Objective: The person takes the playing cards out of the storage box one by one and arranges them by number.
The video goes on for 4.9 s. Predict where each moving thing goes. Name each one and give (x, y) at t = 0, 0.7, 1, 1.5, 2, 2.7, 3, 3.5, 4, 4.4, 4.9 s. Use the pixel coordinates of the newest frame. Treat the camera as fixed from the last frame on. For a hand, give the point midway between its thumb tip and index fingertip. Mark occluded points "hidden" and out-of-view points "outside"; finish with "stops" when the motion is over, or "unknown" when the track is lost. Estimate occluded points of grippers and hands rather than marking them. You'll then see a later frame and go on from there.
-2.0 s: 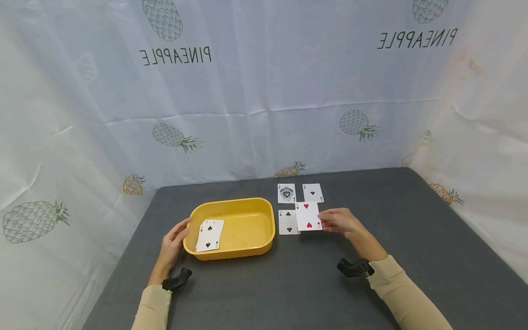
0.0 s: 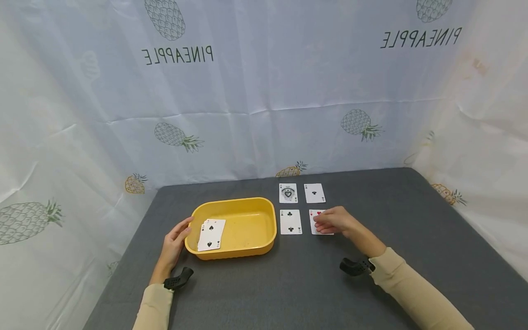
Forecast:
two of spades playing card: (210, 236) (210, 236) (210, 236) (210, 236) (210, 236) (210, 236) (210, 235) (209, 233) (211, 234) (212, 230) (217, 225)
right hand: (315, 223) (272, 224) (257, 225) (239, 230) (225, 236) (220, 236) (219, 237) (215, 235) (215, 237) (218, 233) (225, 230)

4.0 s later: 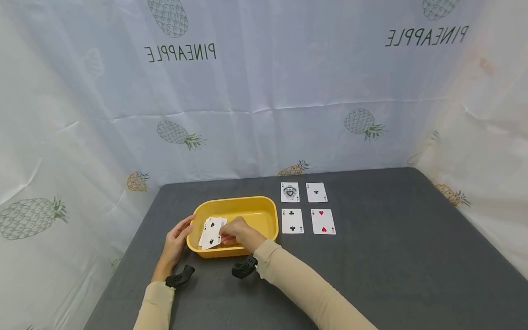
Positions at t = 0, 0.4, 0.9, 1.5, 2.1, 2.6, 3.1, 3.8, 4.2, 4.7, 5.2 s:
two of spades playing card: (212, 233) (213, 229) (219, 224) (236, 221) (261, 217) (289, 213) (319, 210) (347, 214) (355, 218) stops
right hand: (217, 236) (220, 232) (227, 229) (245, 224) (271, 221) (300, 216) (331, 214) (359, 220) (367, 224) (370, 226) (372, 228)

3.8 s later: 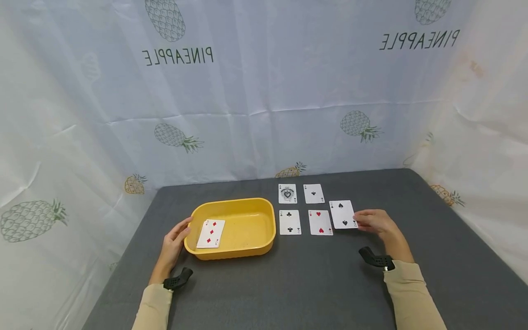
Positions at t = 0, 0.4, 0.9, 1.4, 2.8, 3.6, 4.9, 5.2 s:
two of spades playing card: (343, 214) (351, 218) stops
right hand: (356, 220) (364, 224) (367, 226) (368, 228) (315, 206) (257, 223) (222, 233) (221, 231)

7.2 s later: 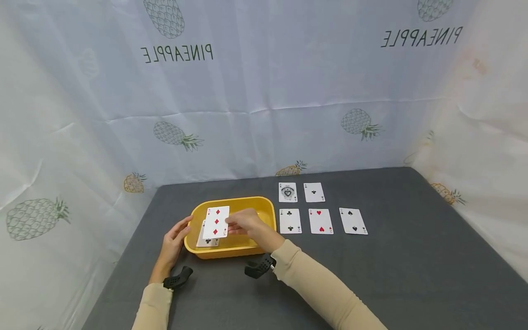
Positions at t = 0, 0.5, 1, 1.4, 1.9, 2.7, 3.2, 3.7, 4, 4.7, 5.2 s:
three of diamonds playing card: (216, 222) (228, 228) (244, 228) (257, 232) (279, 243) (294, 257) (294, 259) (295, 260) (295, 260) (295, 256) (295, 256)
right hand: (223, 223) (235, 229) (252, 229) (266, 234) (288, 246) (303, 261) (302, 264) (304, 264) (305, 265) (291, 248) (259, 230)

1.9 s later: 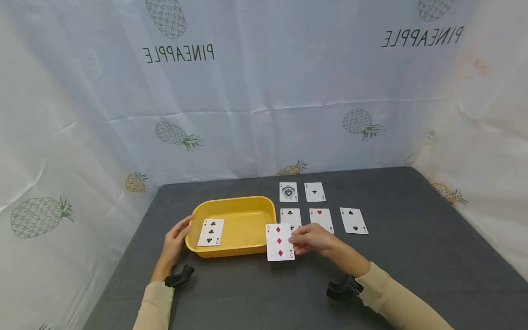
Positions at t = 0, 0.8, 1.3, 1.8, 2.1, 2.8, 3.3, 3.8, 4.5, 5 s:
three of diamonds playing card: (280, 242) (295, 256) (294, 258) (295, 259) (295, 259) (295, 255) stops
right hand: (289, 245) (303, 260) (302, 263) (304, 264) (305, 264) (292, 247) (260, 230) (240, 230) (223, 231) (222, 231)

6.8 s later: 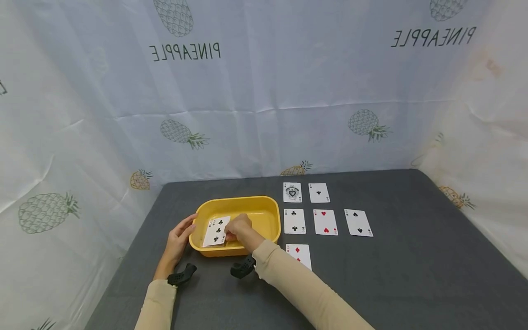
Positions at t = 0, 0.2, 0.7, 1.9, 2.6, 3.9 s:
three of clubs playing card: (218, 230) (218, 230) (217, 230) (270, 225) (306, 239) (335, 260)
right hand: (224, 234) (225, 235) (224, 234) (281, 227) (317, 243) (347, 265)

